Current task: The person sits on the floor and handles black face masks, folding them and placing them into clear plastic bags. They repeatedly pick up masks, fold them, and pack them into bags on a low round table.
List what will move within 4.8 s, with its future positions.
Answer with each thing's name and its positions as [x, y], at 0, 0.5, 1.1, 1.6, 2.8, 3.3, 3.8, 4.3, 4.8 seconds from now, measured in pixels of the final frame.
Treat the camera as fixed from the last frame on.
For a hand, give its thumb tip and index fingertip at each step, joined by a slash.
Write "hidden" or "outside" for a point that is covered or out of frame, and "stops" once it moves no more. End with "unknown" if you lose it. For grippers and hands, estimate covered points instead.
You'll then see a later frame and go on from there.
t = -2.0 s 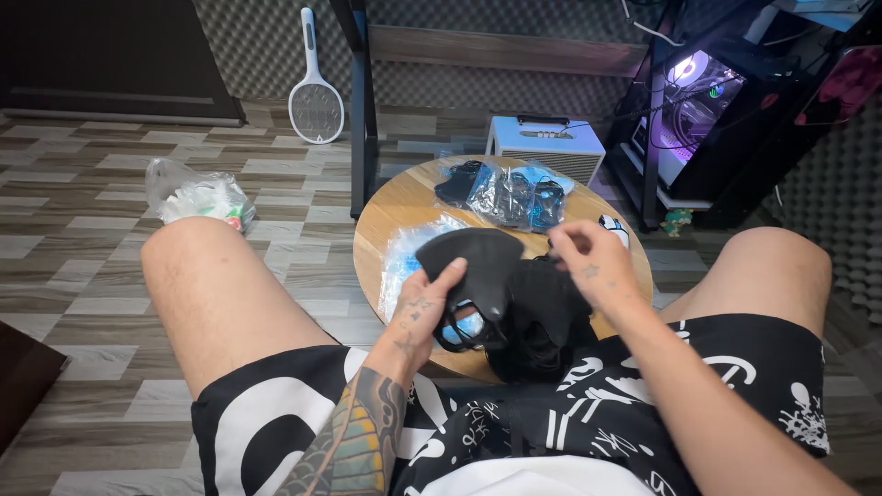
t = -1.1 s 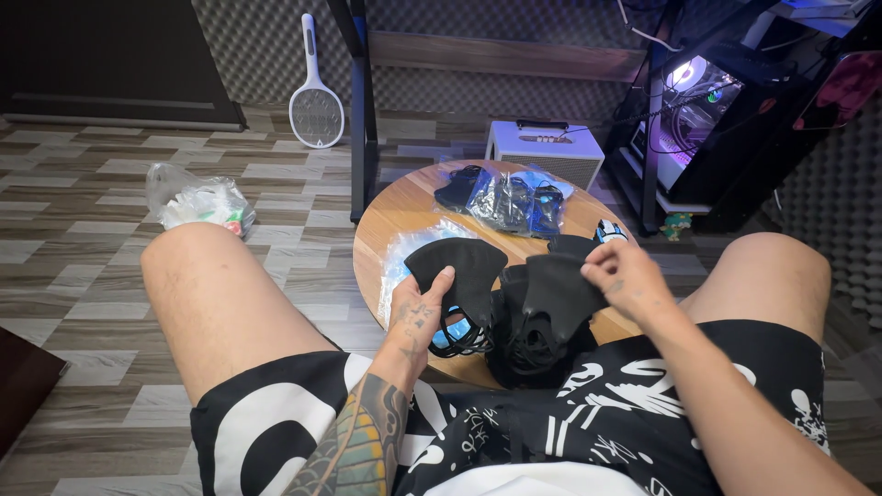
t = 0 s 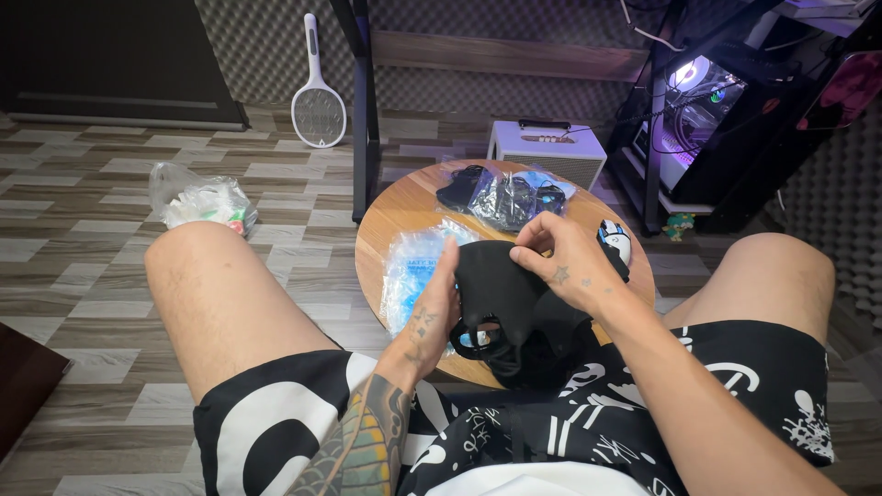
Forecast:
stack of black face masks: [485, 287] [490, 281] [464, 269] [459, 269] [478, 276] [498, 270] [491, 278] [504, 254] [564, 249]
black face mask: hidden hidden [540, 295] [545, 296] [486, 272] hidden hidden hidden hidden
left hand: [466, 215]/[487, 250] [503, 265]/[496, 269] [463, 263]/[450, 272] [458, 264]/[448, 272] [479, 248]/[472, 259] [445, 232]/[459, 224] [427, 228]/[460, 226] [490, 239]/[484, 233] [420, 299]/[388, 296]
right hand: [514, 257]/[519, 247] [514, 241]/[512, 242] [567, 300]/[577, 281] [580, 290]/[583, 284] [509, 252]/[518, 245] [534, 241]/[519, 234] [523, 248]/[511, 246] [505, 256]/[516, 253] [574, 250]/[581, 248]

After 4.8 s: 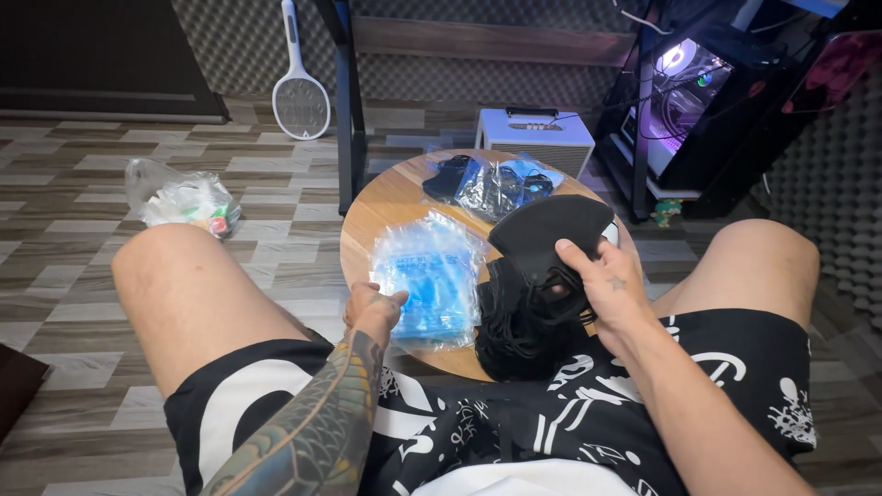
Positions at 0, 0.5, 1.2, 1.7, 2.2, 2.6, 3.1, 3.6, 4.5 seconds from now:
stack of black face masks: [549, 240] [550, 247] [517, 211] [527, 241] [560, 230] [591, 129] [554, 189] [539, 205] [520, 239]
clear plastic bag: [427, 287] [429, 269] [432, 259] [440, 211] [485, 202] [492, 196] [504, 215] [526, 211] [525, 228]
left hand: [406, 293]/[374, 291] [412, 241]/[400, 234] [373, 248]/[411, 287] [414, 186]/[387, 173] [457, 198]/[462, 159] [493, 193]/[503, 147] [505, 202]/[528, 151] [513, 204]/[542, 145] [516, 223]/[521, 205]
right hand: [558, 241]/[566, 239] [562, 246]/[551, 249] [528, 206]/[517, 216] [527, 251]/[532, 228] [567, 230]/[566, 211] [598, 138]/[597, 122] [554, 200]/[577, 205] [541, 190]/[543, 188] [522, 214]/[534, 221]

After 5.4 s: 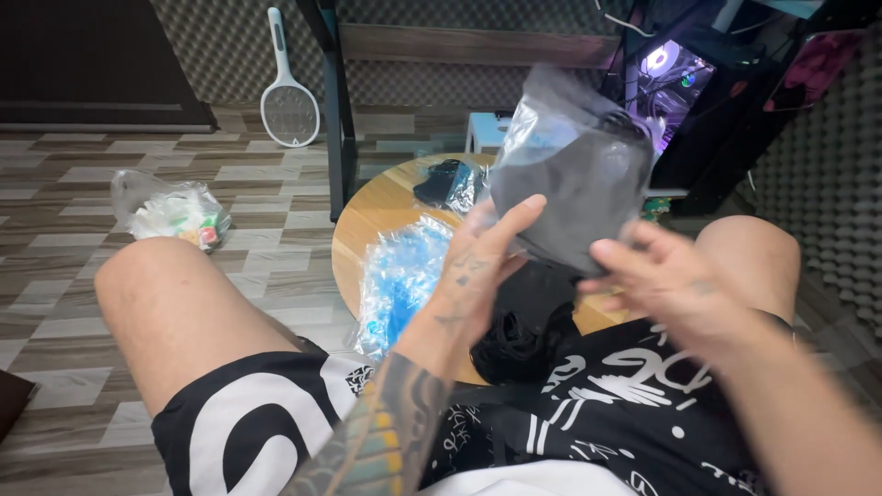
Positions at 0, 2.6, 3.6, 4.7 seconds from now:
stack of black face masks: hidden hidden [534, 272] [438, 271]
left hand: [537, 201]/[537, 183] [458, 302]/[465, 302] [477, 268]/[459, 263] [434, 265]/[425, 269]
right hand: [592, 249]/[590, 246] [713, 184]/[703, 182] [540, 241]/[535, 242] [538, 277]/[543, 267]

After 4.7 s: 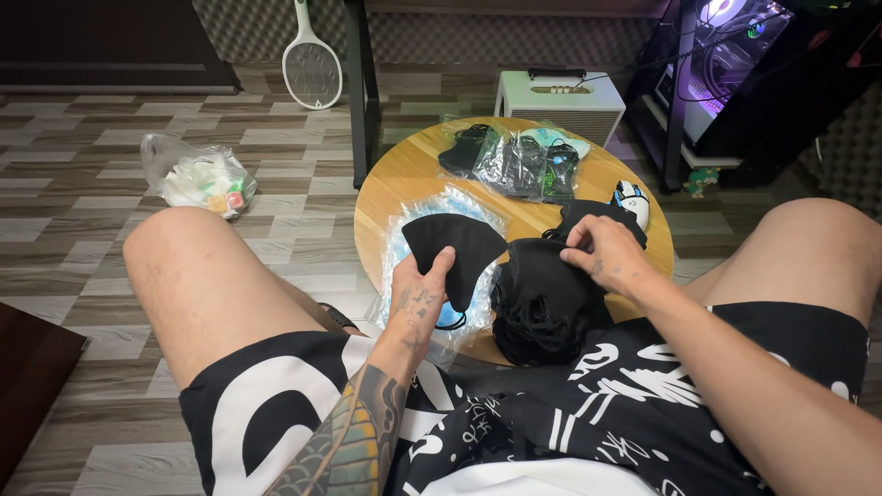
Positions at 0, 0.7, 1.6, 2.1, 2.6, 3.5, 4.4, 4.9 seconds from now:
stack of black face masks: [456, 251] [485, 264] [486, 257] [477, 257] [475, 260] [475, 260] [472, 261] [467, 248]
black face mask: [549, 271] [504, 261] hidden hidden hidden hidden hidden hidden
white and black computer mouse: [631, 204] [631, 204] [649, 187] [634, 189] stops
left hand: [451, 246]/[442, 248] [505, 255]/[493, 255] [482, 252]/[481, 250] [474, 254]/[472, 253] [472, 257]/[470, 254] [471, 258]/[470, 255] [468, 257]/[468, 253] [461, 245]/[460, 242]
right hand: [565, 256]/[571, 246] [502, 221]/[502, 212] [632, 200]/[663, 176] [626, 207]/[648, 180] [624, 209]/[642, 183] [624, 210]/[639, 185] [624, 202]/[643, 179] [622, 199]/[635, 186]

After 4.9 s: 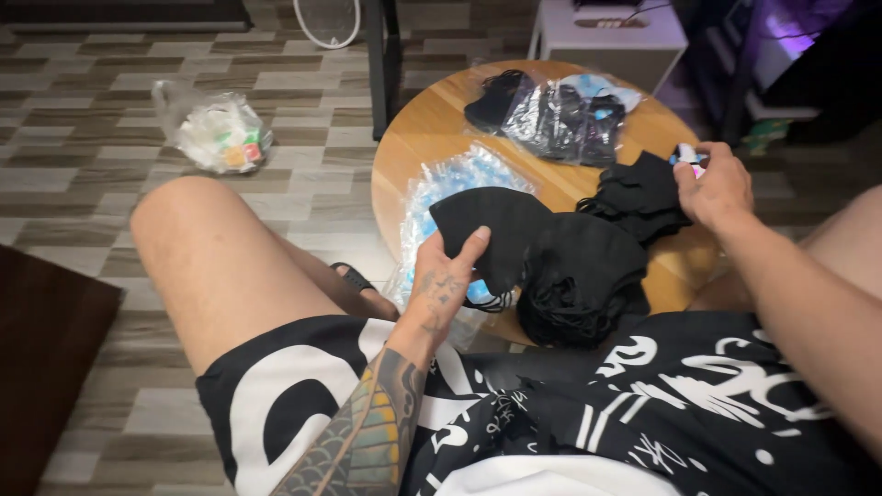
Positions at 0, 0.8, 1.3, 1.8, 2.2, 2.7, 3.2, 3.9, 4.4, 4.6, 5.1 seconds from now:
stack of black face masks: [489, 230] [480, 236] [476, 235] [498, 256] [510, 253] [503, 253] [514, 253] [534, 260] [533, 254] [532, 256] [522, 251]
white and black computer mouse: [690, 164] [684, 217] stops
black face mask: [590, 251] [575, 268] [614, 255] [486, 303] [486, 299] hidden hidden hidden hidden hidden hidden
left hand: [482, 230]/[482, 221] [468, 226]/[458, 217] [448, 223]/[459, 216] [505, 239]/[501, 231] [502, 244]/[506, 238] [499, 243]/[504, 248] [512, 249]/[511, 251] [472, 220]/[494, 197] [469, 215]/[496, 196] [504, 229]/[529, 224] [510, 240]/[522, 247]
right hand: [679, 164]/[697, 148] [610, 257]/[628, 242] [676, 218]/[678, 206] [547, 234]/[555, 216] [552, 236]/[554, 224] [545, 267]/[549, 201] [560, 260]/[562, 206] [587, 214]/[566, 205] [582, 207]/[565, 196] [584, 201]/[564, 194] [602, 196]/[582, 191]

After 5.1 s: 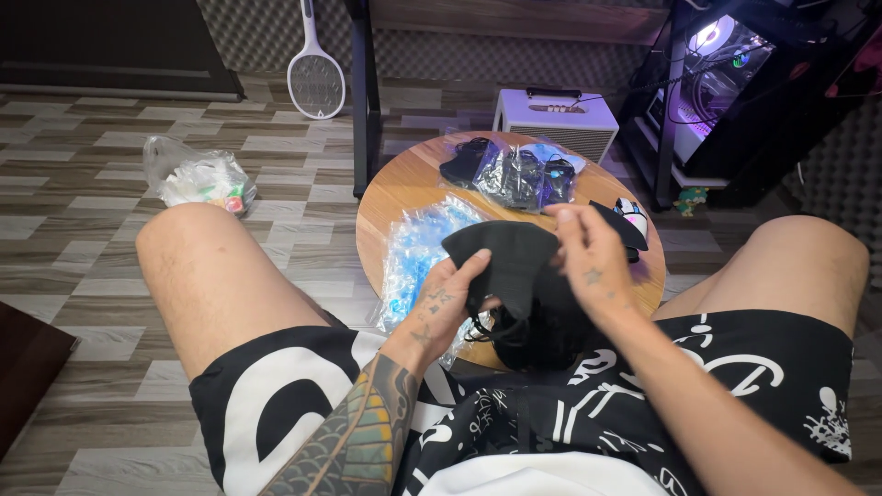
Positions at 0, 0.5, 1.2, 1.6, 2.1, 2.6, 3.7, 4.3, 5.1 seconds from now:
stack of black face masks: [503, 260] [486, 271] [476, 264] [494, 275] [506, 278] [503, 266] [470, 262] [494, 272] [504, 272]
black face mask: hidden [551, 275] [589, 248] [513, 270] [517, 274] [508, 264] hidden hidden hidden
black face mask: hidden hidden hidden hidden hidden hidden [558, 276] [507, 269] [508, 269]
left hand: [494, 248]/[502, 260] [480, 258]/[481, 263] [463, 253]/[465, 255] [500, 255]/[505, 264] [484, 236]/[513, 259] [509, 258]/[510, 263] [470, 251]/[462, 249] [502, 265]/[504, 266] [494, 246]/[503, 261]
right hand: [564, 216]/[547, 215] [565, 270]/[577, 252] [616, 229]/[621, 221] [538, 246]/[543, 237] [526, 252]/[533, 246] [530, 234]/[522, 235] [587, 259]/[594, 253] [528, 248]/[532, 242] [524, 236]/[526, 226]

